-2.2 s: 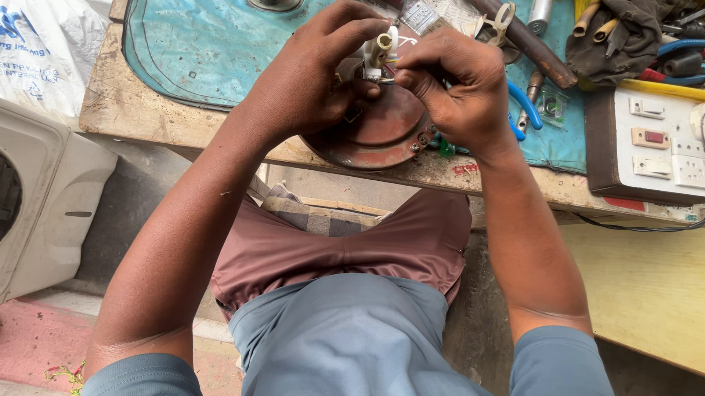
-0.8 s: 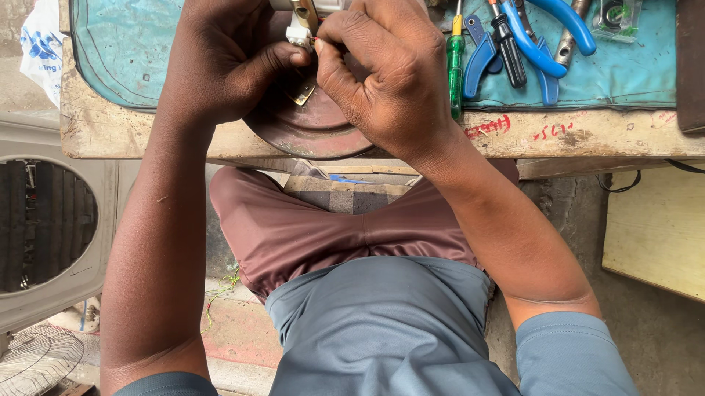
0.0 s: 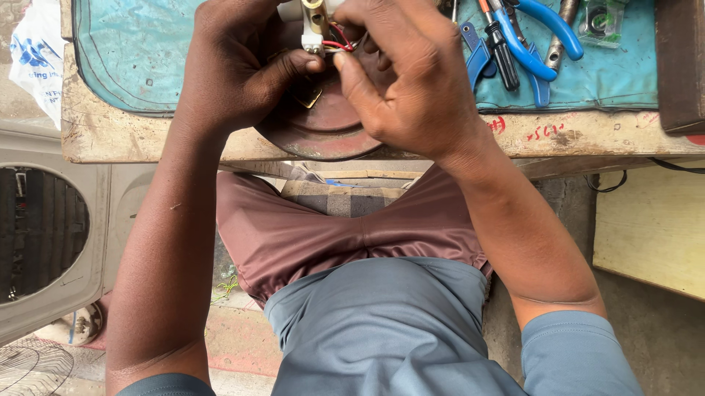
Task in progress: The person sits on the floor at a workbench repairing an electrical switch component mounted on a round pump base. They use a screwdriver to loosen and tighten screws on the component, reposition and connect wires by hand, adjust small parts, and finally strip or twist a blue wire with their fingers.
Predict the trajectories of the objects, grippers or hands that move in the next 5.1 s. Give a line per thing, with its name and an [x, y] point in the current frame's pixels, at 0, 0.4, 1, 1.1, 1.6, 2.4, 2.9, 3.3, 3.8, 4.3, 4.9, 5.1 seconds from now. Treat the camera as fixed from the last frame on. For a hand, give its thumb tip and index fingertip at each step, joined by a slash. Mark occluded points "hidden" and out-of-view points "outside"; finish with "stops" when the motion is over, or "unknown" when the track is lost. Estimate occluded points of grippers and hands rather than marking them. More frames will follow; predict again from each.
round reddish-brown fan motor: [325, 79] [339, 65] [344, 63] [343, 62] [349, 66] stops
black and orange screwdriver: [485, 7] [485, 7] outside [491, 11] [443, 105] [423, 112] stops
left hand: [319, 63]/[300, 9] [334, 67]/outside [329, 61]/outside [328, 59]/outside [358, 60]/[360, 14] [373, 57]/[358, 22] [371, 55]/[357, 20] [375, 50]/[359, 17] [382, 46]/[363, 15] [382, 47]/[360, 13] [374, 49]/[361, 13] [375, 52]/[360, 20]
right hand: [352, 60]/[346, 32] outside/[580, 1] [497, 54]/[503, 34] [495, 61]/[507, 42] [462, 132]/[482, 105] [442, 143]/[459, 120] [441, 141]/[457, 118] [452, 134]/[464, 119] [451, 133]/[459, 109] [450, 135]/[457, 110] [449, 134]/[460, 113] [453, 140]/[458, 123]

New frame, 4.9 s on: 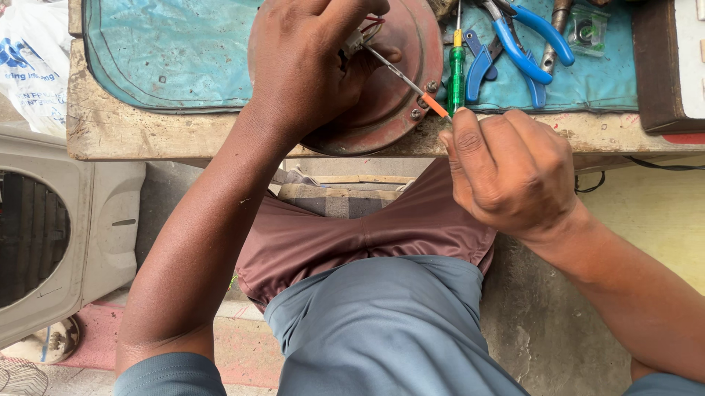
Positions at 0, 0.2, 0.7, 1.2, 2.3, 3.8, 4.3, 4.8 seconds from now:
black and orange screwdriver: [434, 106] [434, 110] [434, 113] [436, 114] [433, 111] [428, 111] [501, 62] outside
left hand: [379, 54]/[370, 19] [380, 56]/[369, 25] [382, 56]/[374, 23] [385, 58]/[378, 24] [384, 49]/[378, 22] [380, 56]/[374, 24] [387, 65]/[363, 18] [367, 57]/outside
right hand: [451, 134]/[462, 114] [455, 140]/[459, 124] [460, 134]/[456, 110] [449, 144]/[455, 118] [450, 140]/[455, 122] [448, 132]/[445, 111] [466, 107]/[463, 96] [368, 36]/[364, 6]

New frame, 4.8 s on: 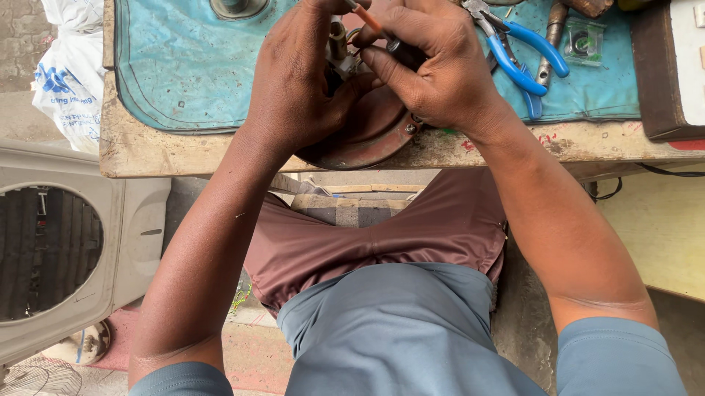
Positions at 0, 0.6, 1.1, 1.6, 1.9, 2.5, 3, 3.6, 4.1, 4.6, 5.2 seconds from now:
black and orange screwdriver: [369, 20] [364, 17] [442, 79] [432, 112] [430, 114] [431, 118] [429, 124] [429, 127] [431, 125] [432, 118] [431, 117]
left hand: [370, 74]/[348, 11] [375, 92]/[352, 9] [360, 94]/[380, 47] [365, 86]/[366, 54] [361, 85]/[367, 52] [348, 78]/[364, 54] stops
right hand: [368, 56]/[363, 30] [362, 61]/[363, 49] [452, 111]/[454, 82] [447, 136]/[458, 121] [449, 135]/[453, 126] [461, 133]/[450, 117] [456, 159]/[454, 133] [446, 152]/[437, 140] [451, 144]/[438, 147] [458, 145]/[449, 120] [461, 138]/[455, 120]

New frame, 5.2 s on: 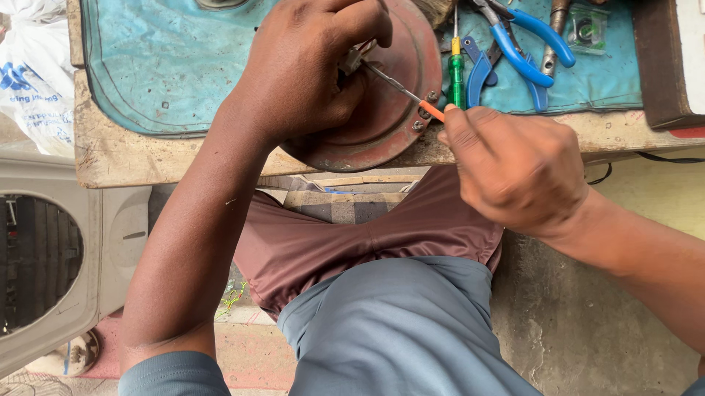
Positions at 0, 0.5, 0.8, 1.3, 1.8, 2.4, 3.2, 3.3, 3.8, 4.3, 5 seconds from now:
round reddish-brown fan motor: [356, 84] [359, 82] [357, 84] [355, 80] [354, 79] [355, 82] [357, 82] [357, 81] [358, 82] [373, 85] [371, 91]
black and orange screwdriver: [432, 111] [440, 107] [438, 109] [454, 99] [439, 105] [437, 103] [435, 107] [433, 108] [436, 108] [403, 112] [470, 112]
left hand: [343, 68]/[365, 47] [353, 68]/[373, 44] [345, 68]/[368, 48] [379, 75]/[378, 31] [358, 71]/[369, 36] [354, 74]/[367, 38] [348, 72]/[366, 43] [351, 71]/[367, 44] [353, 71]/[365, 46] [385, 82]/[383, 42] [386, 89]/[378, 54]
right hand: [463, 132]/[457, 114] [476, 124]/[469, 101] [459, 127]/[458, 114] [476, 126]/[482, 106] [459, 128]/[461, 112] [464, 130]/[466, 114] [467, 125]/[463, 113] [466, 134]/[459, 122] [471, 127]/[460, 103] [435, 130]/[417, 124] [486, 136]/[491, 115]

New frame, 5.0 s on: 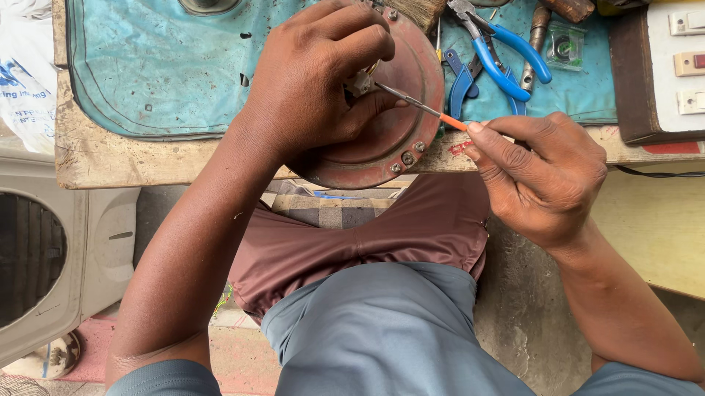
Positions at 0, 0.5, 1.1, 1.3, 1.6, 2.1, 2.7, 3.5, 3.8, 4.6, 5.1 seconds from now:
round reddish-brown fan motor: [357, 99] [356, 101] [348, 100] [349, 100] [350, 102] [334, 103] [359, 97] stops
black and orange screwdriver: [453, 122] [447, 128] [435, 133] [435, 132] [436, 130] [433, 122] [438, 135] [442, 132] [443, 133] [439, 135] [442, 127]
left hand: [372, 97]/[364, 63] [374, 102]/[361, 66] [364, 104]/[364, 67] [359, 100]/[369, 65] [357, 99]/[367, 65] [346, 100]/[354, 68] [364, 96]/[373, 61] stops
right hand: [468, 146]/[472, 126] [469, 147]/[465, 137] [461, 152]/[456, 137] [464, 153]/[454, 136] [465, 164]/[454, 139] [453, 159]/[449, 136] [472, 158]/[463, 137] [463, 148]/[461, 133] [468, 155]/[461, 137] [466, 164]/[449, 150] [474, 152]/[466, 125]

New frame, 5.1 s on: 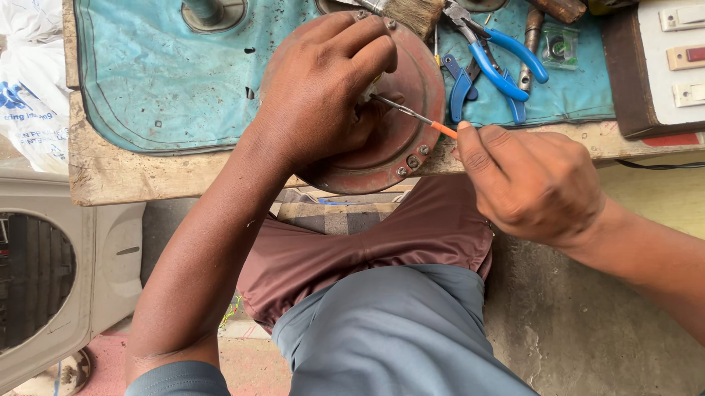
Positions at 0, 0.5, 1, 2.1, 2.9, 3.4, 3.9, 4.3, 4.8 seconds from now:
black and orange screwdriver: [444, 130] [448, 131] [443, 132] [442, 133] [514, 59] [454, 45] stops
left hand: [362, 105]/[368, 78] [381, 116]/[374, 68] [366, 103]/[369, 68] [379, 111]/[386, 65] [368, 91]/[368, 24] [368, 108]/[328, 12] [276, 248]/[241, 243] [274, 251]/[247, 248] [277, 242]/[257, 241]
right hand: [476, 153]/[467, 127] [485, 156]/[474, 131] [471, 151]/[464, 139] [475, 150]/[461, 137] [532, 87]/[536, 76] [465, 3]/outside outside outside unknown

